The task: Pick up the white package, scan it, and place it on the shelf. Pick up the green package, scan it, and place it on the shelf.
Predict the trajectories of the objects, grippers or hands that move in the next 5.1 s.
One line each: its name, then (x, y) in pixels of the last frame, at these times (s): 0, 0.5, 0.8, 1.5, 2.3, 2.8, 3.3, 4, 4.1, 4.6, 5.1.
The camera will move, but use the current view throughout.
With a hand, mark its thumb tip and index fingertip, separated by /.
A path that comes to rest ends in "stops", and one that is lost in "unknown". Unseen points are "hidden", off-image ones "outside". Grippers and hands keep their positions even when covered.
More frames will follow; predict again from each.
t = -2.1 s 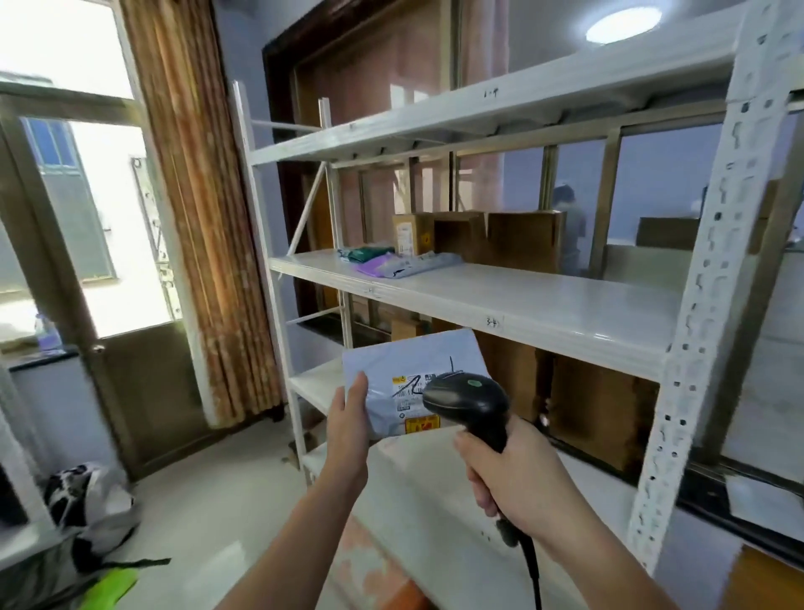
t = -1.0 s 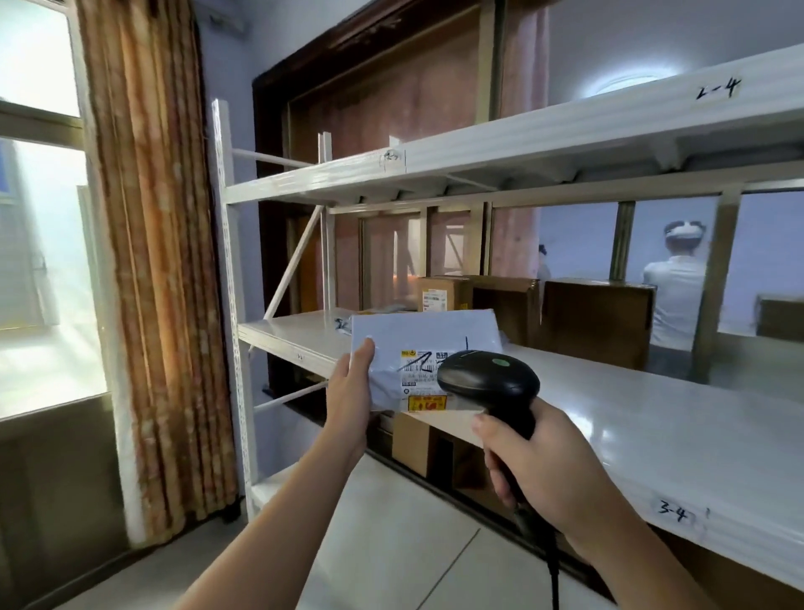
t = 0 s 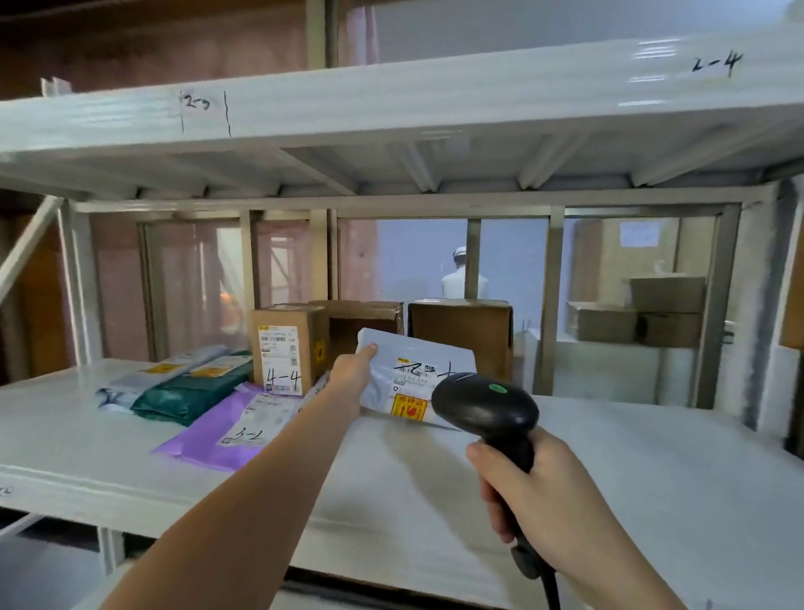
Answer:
black handheld barcode scanner: (489, 413) (472, 404) (466, 409) outside hidden hidden hidden outside outside outside outside
left hand: (376, 345)/(376, 363) (377, 344)/(370, 363) (379, 349)/(367, 336) (579, 475)/(568, 458) unknown
right hand: (474, 447)/(488, 476) (460, 435)/(467, 452) (454, 439)/(459, 460) outside unknown

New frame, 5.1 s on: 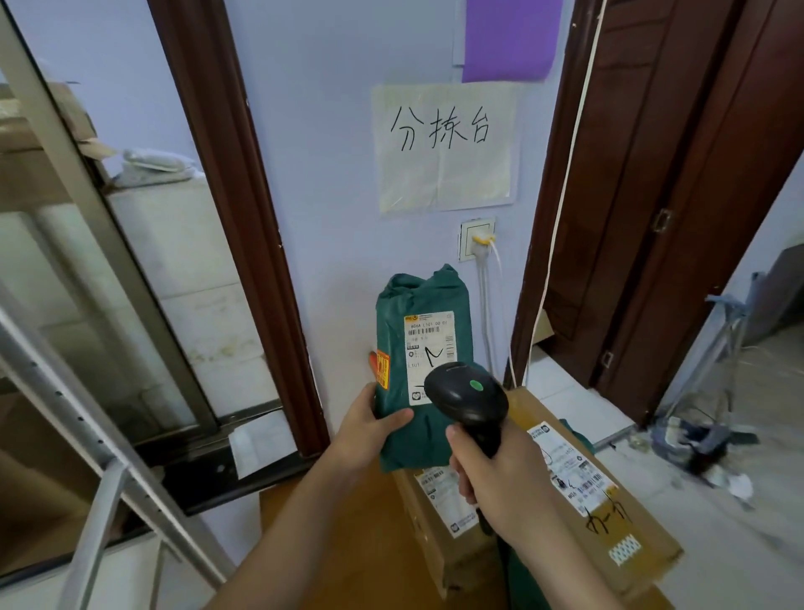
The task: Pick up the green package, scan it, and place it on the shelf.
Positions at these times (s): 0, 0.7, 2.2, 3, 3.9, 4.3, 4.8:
green plastic mailer package: (425, 367) (426, 401) outside hidden hidden hidden outside
left hand: (414, 413)/(401, 391) (410, 455)/(402, 425) outside unknown
right hand: (449, 426)/(456, 443) (444, 439)/(446, 460) unknown

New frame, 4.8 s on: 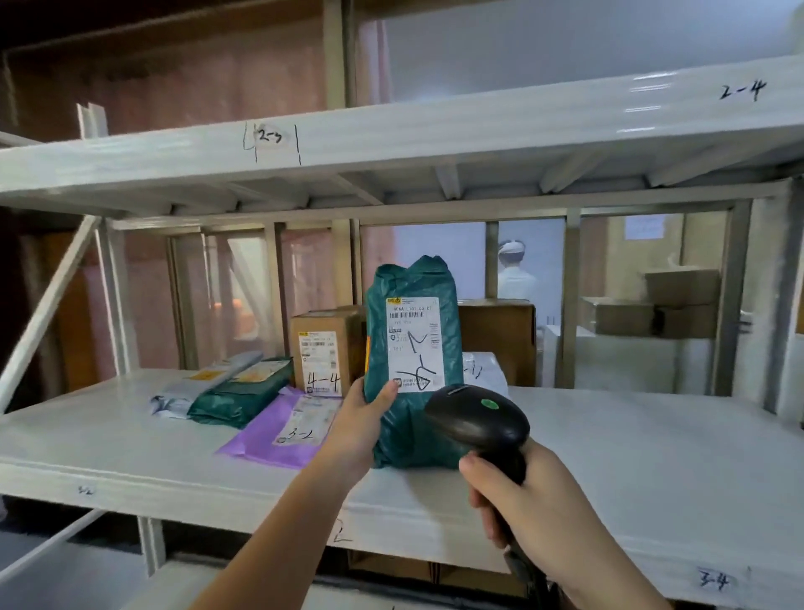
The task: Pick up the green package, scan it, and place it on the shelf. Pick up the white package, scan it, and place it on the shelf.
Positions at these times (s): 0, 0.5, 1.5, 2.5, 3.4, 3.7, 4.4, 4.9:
black handheld barcode scanner: (481, 424) (474, 413) (439, 431) (471, 437) outside hidden hidden hidden
green plastic mailer package: (415, 362) (421, 368) (441, 393) (472, 420) (439, 407) (439, 407) hidden hidden
left hand: (400, 377)/(390, 375) (404, 381)/(405, 379) (383, 372)/(397, 375) (412, 433)/(439, 405) (732, 548)/(739, 495) outside outside outside
right hand: (463, 460)/(472, 478) (456, 442)/(467, 460) (421, 460)/(428, 483) (454, 467)/(460, 494) outside unknown

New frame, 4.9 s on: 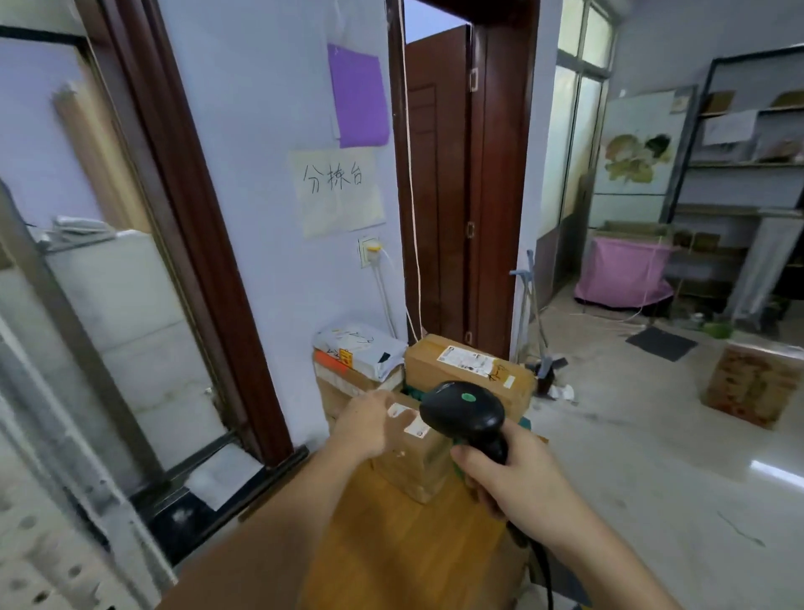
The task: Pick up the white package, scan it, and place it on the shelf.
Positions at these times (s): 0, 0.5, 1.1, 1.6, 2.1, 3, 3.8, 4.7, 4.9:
black handheld barcode scanner: (466, 418) (448, 362) (431, 345) (433, 345) (442, 332) (433, 336) (448, 367) outside outside
slim white mailer package: (361, 347) (361, 347) (363, 345) (363, 344) (366, 350) (380, 355) (395, 384) outside outside
left hand: (415, 418)/(405, 410) (390, 374)/(378, 385) (382, 353)/(357, 385) (383, 368)/(361, 380) (393, 383)/(378, 381) (418, 420)/(400, 395) (441, 451)/(422, 424) outside outside
right hand: (454, 447)/(460, 447) (443, 380)/(450, 383) (426, 359)/(432, 363) (430, 361)/(430, 352) (436, 349)/(442, 354) (430, 355)/(433, 362) (444, 391)/(448, 401) outside outside

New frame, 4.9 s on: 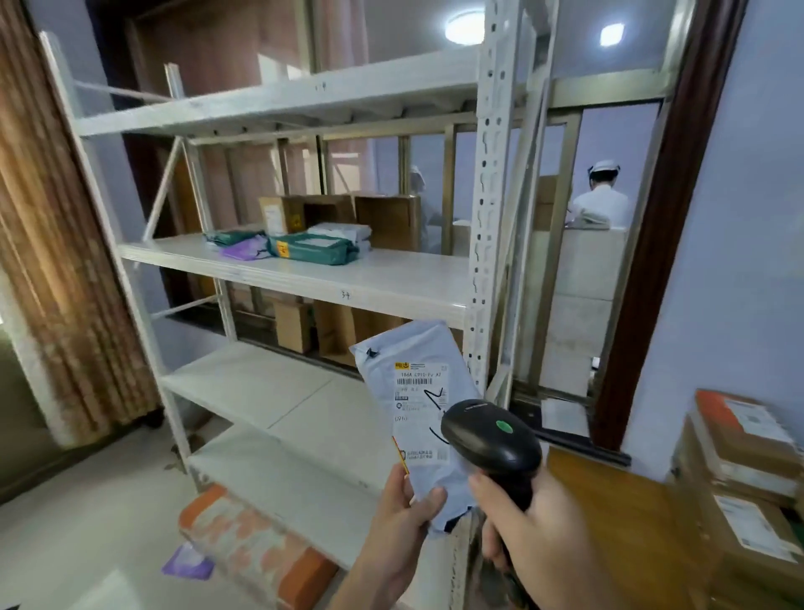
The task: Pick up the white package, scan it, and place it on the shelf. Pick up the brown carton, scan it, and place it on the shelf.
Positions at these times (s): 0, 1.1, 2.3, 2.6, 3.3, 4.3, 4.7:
black handheld barcode scanner: (494, 443) (335, 239) (342, 226) (345, 228) (350, 241) (507, 392) (666, 462)
slim white mailer package: (421, 418) (318, 235) (353, 241) (358, 241) (347, 241) hidden hidden
left hand: (454, 498)/(435, 460) (315, 272)/(319, 260) (364, 252)/(361, 248) (372, 255)/(361, 252) (382, 254)/(389, 241) (564, 372)/(584, 353) (666, 462)/(720, 425)
right hand: (471, 475)/(478, 483) (321, 255)/(325, 259) (332, 237)/(335, 240) (336, 239)/(338, 241) (339, 253)/(342, 257) (483, 403)/(487, 410) (627, 464)/(641, 471)

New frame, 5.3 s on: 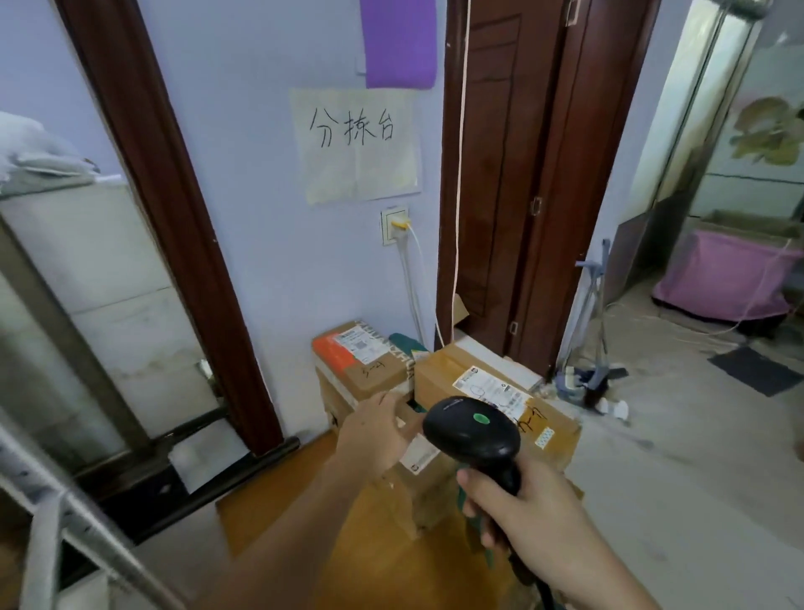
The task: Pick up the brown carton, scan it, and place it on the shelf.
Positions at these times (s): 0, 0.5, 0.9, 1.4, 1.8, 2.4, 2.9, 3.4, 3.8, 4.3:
black handheld barcode scanner: (475, 436) (434, 378) (425, 380) (427, 386) (427, 379) (400, 373) (397, 393) (404, 457) (440, 549) hidden
brown carton with orange patch: (361, 360) (365, 353) (366, 355) (355, 363) (337, 370) (355, 383) (346, 407) (359, 460) (355, 527) outside
left hand: (421, 418)/(408, 395) (364, 365)/(354, 397) (371, 368)/(358, 394) (364, 381)/(338, 406) (354, 399)/(326, 406) (359, 443)/(309, 399) (350, 476)/(300, 425) (354, 545)/(302, 476) outside/(284, 558) outside
right hand: (458, 469)/(465, 461) (425, 401)/(431, 401) (417, 396)/(422, 404) (419, 405)/(422, 409) (418, 398)/(423, 406) (389, 402)/(397, 419) (384, 425)/(388, 437) (387, 500)/(397, 514) outside unknown

